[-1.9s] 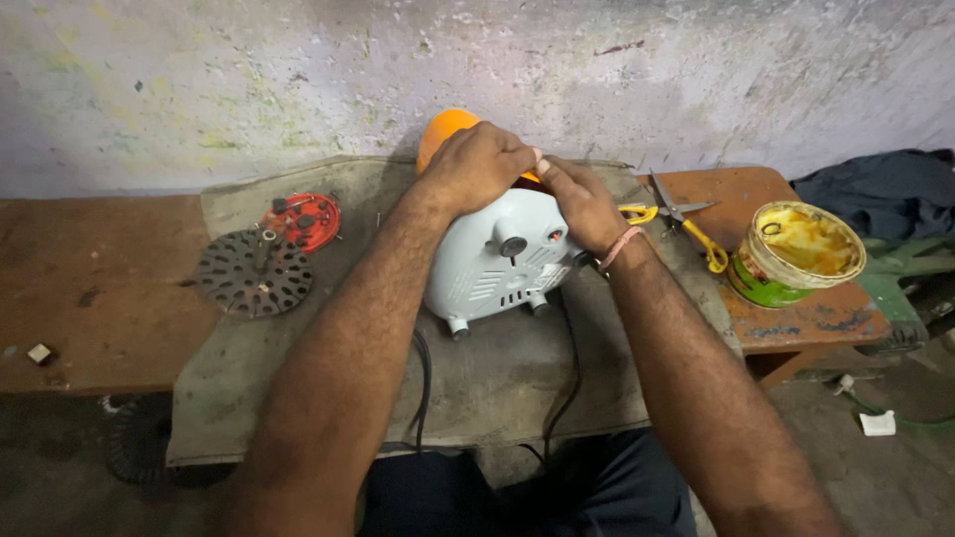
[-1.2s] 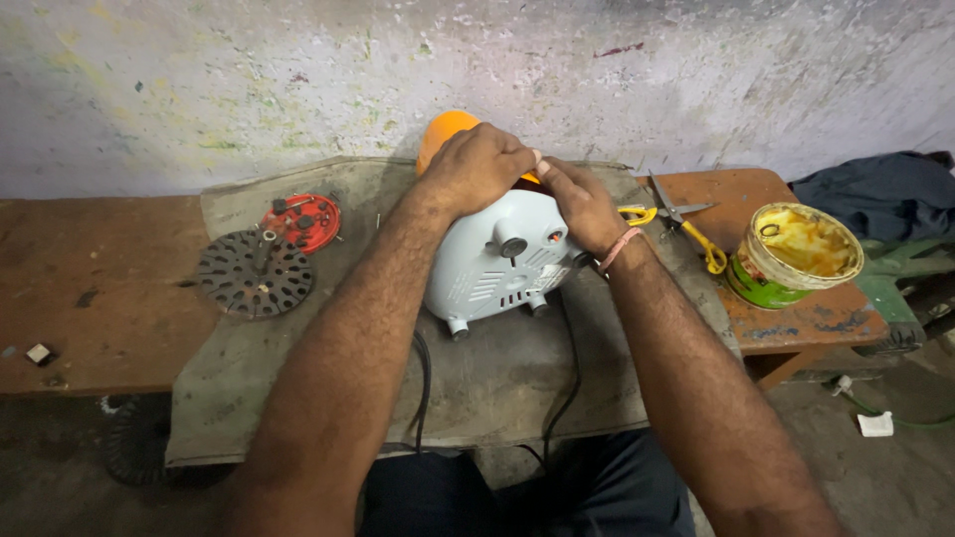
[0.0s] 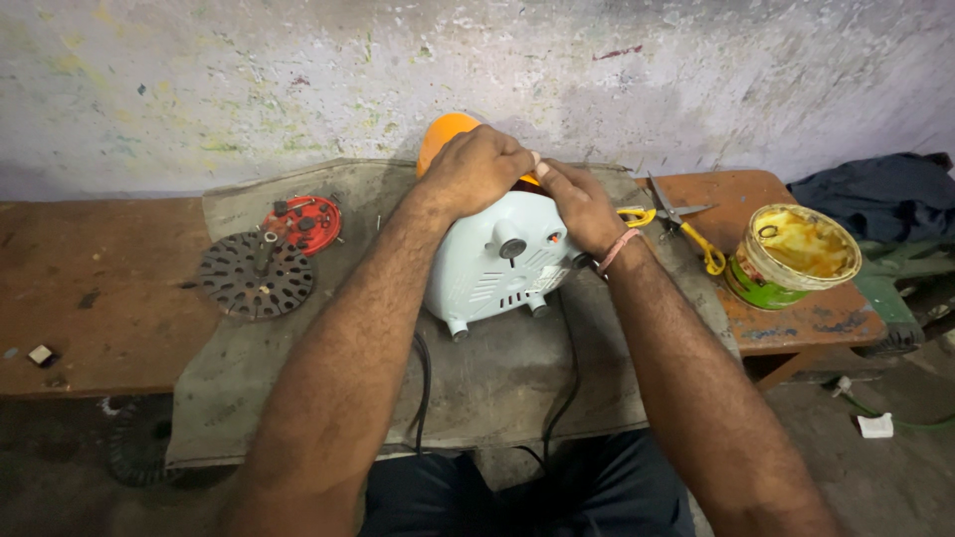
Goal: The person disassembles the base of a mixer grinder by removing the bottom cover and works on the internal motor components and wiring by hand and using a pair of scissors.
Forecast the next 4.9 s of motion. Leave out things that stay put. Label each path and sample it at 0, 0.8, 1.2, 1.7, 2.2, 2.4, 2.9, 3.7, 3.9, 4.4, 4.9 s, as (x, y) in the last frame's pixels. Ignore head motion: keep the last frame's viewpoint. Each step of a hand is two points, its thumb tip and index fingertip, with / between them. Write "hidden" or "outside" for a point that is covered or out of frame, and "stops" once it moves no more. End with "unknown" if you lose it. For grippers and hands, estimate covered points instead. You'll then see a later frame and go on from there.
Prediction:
orange mixer grinder body: (457, 143) (453, 144) (455, 143) (476, 204) (489, 216) (489, 216) (496, 222) (489, 206) (489, 204) (470, 191) (448, 173)
white vented bottom cover: (500, 263) (495, 267) (497, 264) (502, 266) (515, 308) (520, 316) (536, 321) (552, 333) (551, 335) (545, 327) (525, 294)
left hand: (528, 159)/(516, 174) (532, 161)/(517, 172) (538, 150)/(518, 175) (526, 195)/(520, 163) (530, 192)/(517, 158) (529, 192)/(520, 157) (536, 157)/(523, 113) (438, 251)/(393, 210) (436, 229)/(416, 188) (397, 209)/(389, 177) (388, 190)/(380, 154)
right hand: (541, 166)/(521, 166) (567, 176)/(587, 195) (529, 250)/(554, 201) (548, 272)/(558, 208) (583, 303)/(588, 272) (597, 321)/(597, 294) (621, 326)/(621, 292) (645, 340)/(620, 306) (648, 349)/(628, 325) (638, 332)/(626, 309) (620, 296)/(602, 279)

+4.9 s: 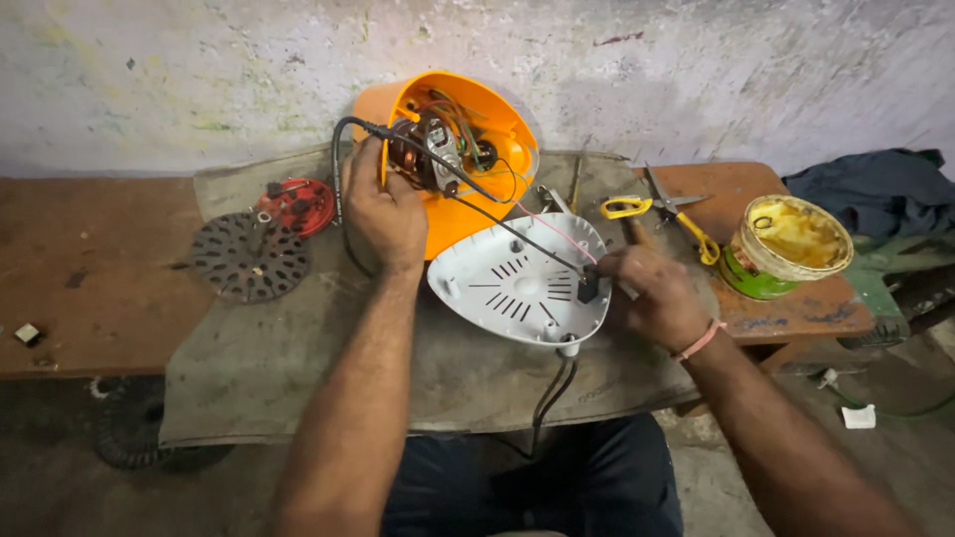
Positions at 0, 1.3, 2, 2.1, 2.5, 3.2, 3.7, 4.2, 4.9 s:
orange mixer grinder body: (446, 161) (452, 167) (462, 168) (469, 169) (493, 162) stops
white vented bottom cover: (522, 283) (489, 310) stops
left hand: (386, 177)/(378, 140) (411, 216)/(384, 150) (397, 223)/(393, 163) (397, 221)/(400, 169) (429, 216)/(429, 182) (507, 170)/(495, 144) (498, 163)/(491, 157) (506, 158)/(499, 153) (492, 190)/(485, 186)
right hand: (616, 286)/(600, 269) (569, 332)/(565, 325) (541, 228)/(543, 191) (543, 219)/(541, 196) (570, 204)/(571, 178) (567, 227)/(567, 190) stops

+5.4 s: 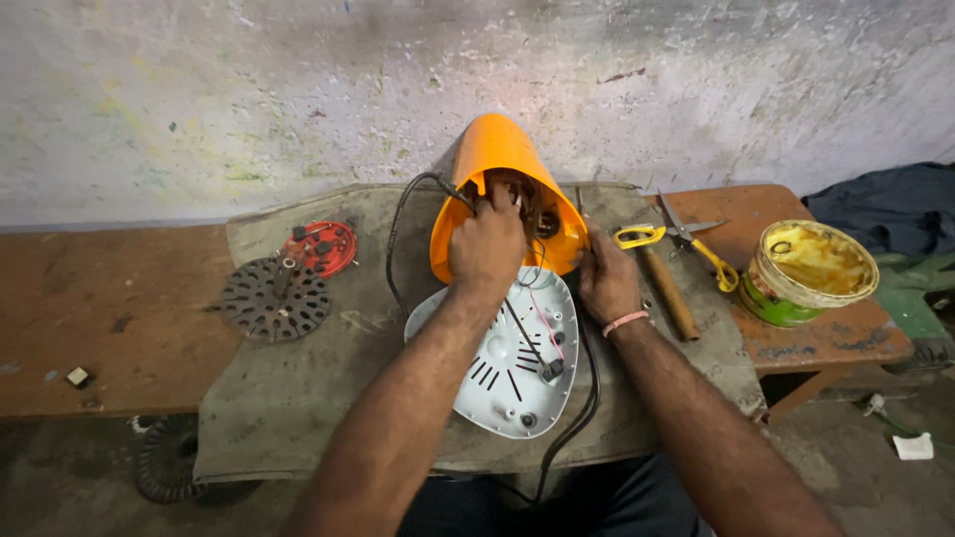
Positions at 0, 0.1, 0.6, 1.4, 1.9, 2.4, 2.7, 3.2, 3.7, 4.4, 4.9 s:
left hand: (511, 211)/(493, 188) (505, 205)/(496, 197) (507, 202)/(497, 188) (513, 207)/(510, 182) (511, 207)/(506, 175) (515, 211)/(515, 173) (518, 217)/(519, 177) (514, 209)/(506, 167) (516, 220)/(509, 184) (475, 245)/(472, 237) (457, 258)/(441, 237)
right hand: (588, 255)/(581, 220) (585, 254)/(582, 223) (588, 253)/(583, 218) (586, 254)/(585, 217) (587, 254)/(583, 218) (587, 256)/(584, 218) (588, 255)/(585, 217) (587, 253)/(585, 220) (585, 253)/(586, 219) (590, 261)/(594, 241) (527, 229)/(519, 174)

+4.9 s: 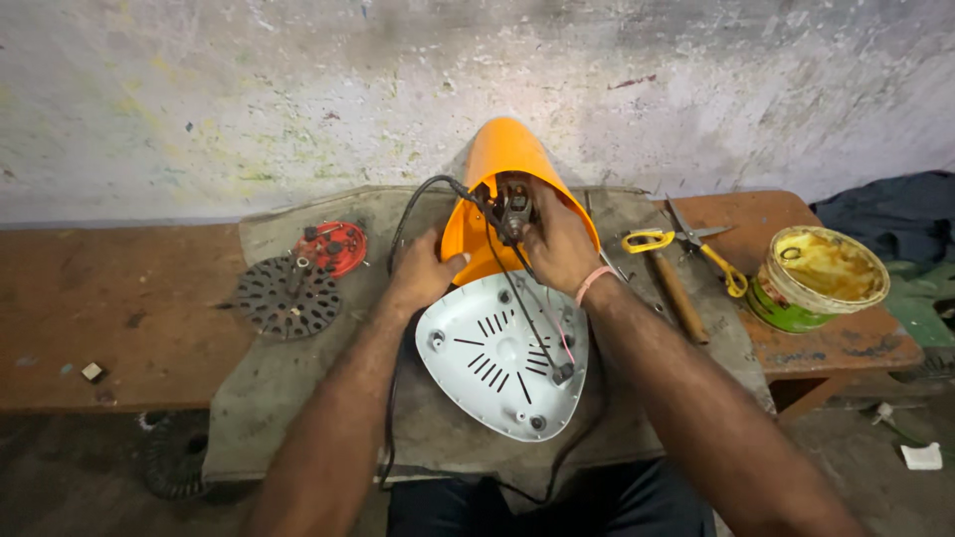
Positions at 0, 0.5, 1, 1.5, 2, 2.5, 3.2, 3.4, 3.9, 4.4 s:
right hand: (531, 231)/(524, 177) (531, 235)/(521, 176) (518, 237)/(512, 181) (515, 234)/(500, 184) (516, 200)/(499, 181) (495, 207)/(495, 186) (505, 208)/(499, 184) (503, 209)/(495, 182) (534, 216)/(531, 190) (521, 207)/(531, 190)

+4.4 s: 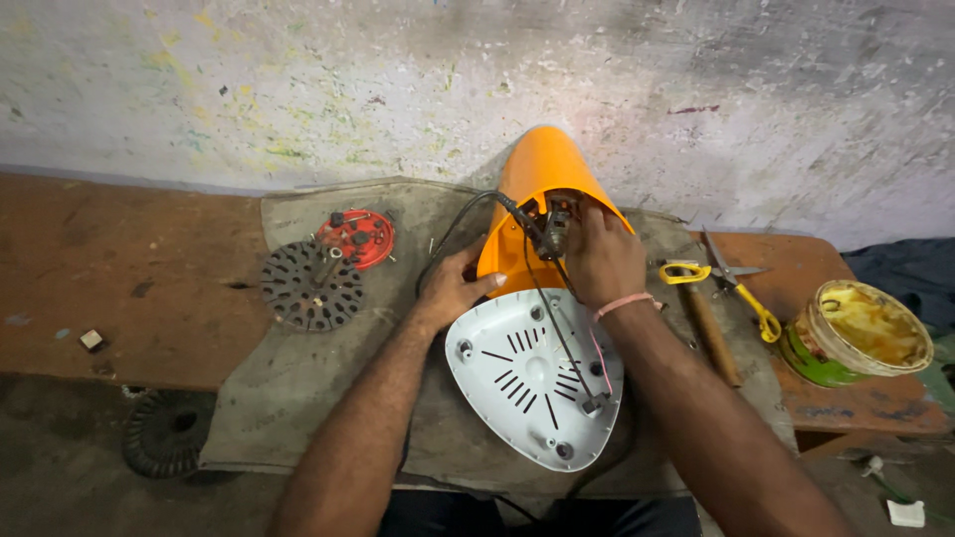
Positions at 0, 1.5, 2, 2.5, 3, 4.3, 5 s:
right hand: (573, 223)/(584, 207) (581, 213)/(590, 220) (581, 213)/(593, 204) (584, 226)/(595, 230) (575, 219)/(587, 218) (563, 218)/(574, 194) (577, 236)/(594, 224)

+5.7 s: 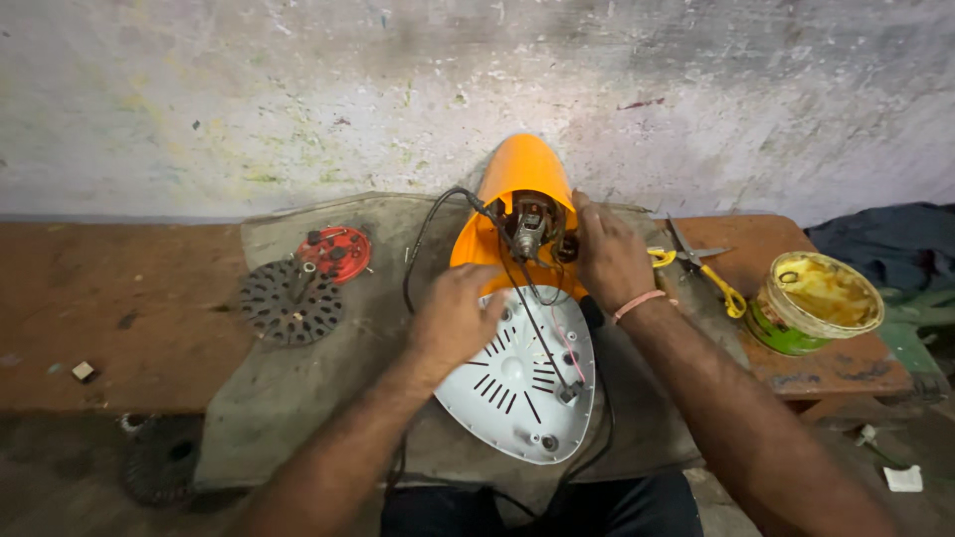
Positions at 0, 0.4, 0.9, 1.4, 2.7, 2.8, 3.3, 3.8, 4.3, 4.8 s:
left hand: (504, 293)/(496, 270) (518, 248)/(515, 211) (518, 229)/(519, 217) (521, 237)/(524, 230) (522, 239)/(522, 229) (519, 240)/(526, 216) (520, 239)/(524, 217) (516, 234)/(513, 205) stops
right hand: (586, 230)/(574, 193) (541, 249)/(550, 217) (531, 216)/(529, 195) (536, 215)/(529, 198) (540, 226)/(544, 197) (540, 227)/(541, 201) (546, 235)/(540, 219) (546, 238)/(543, 207) (547, 237)/(546, 204) (533, 251)/(532, 208)

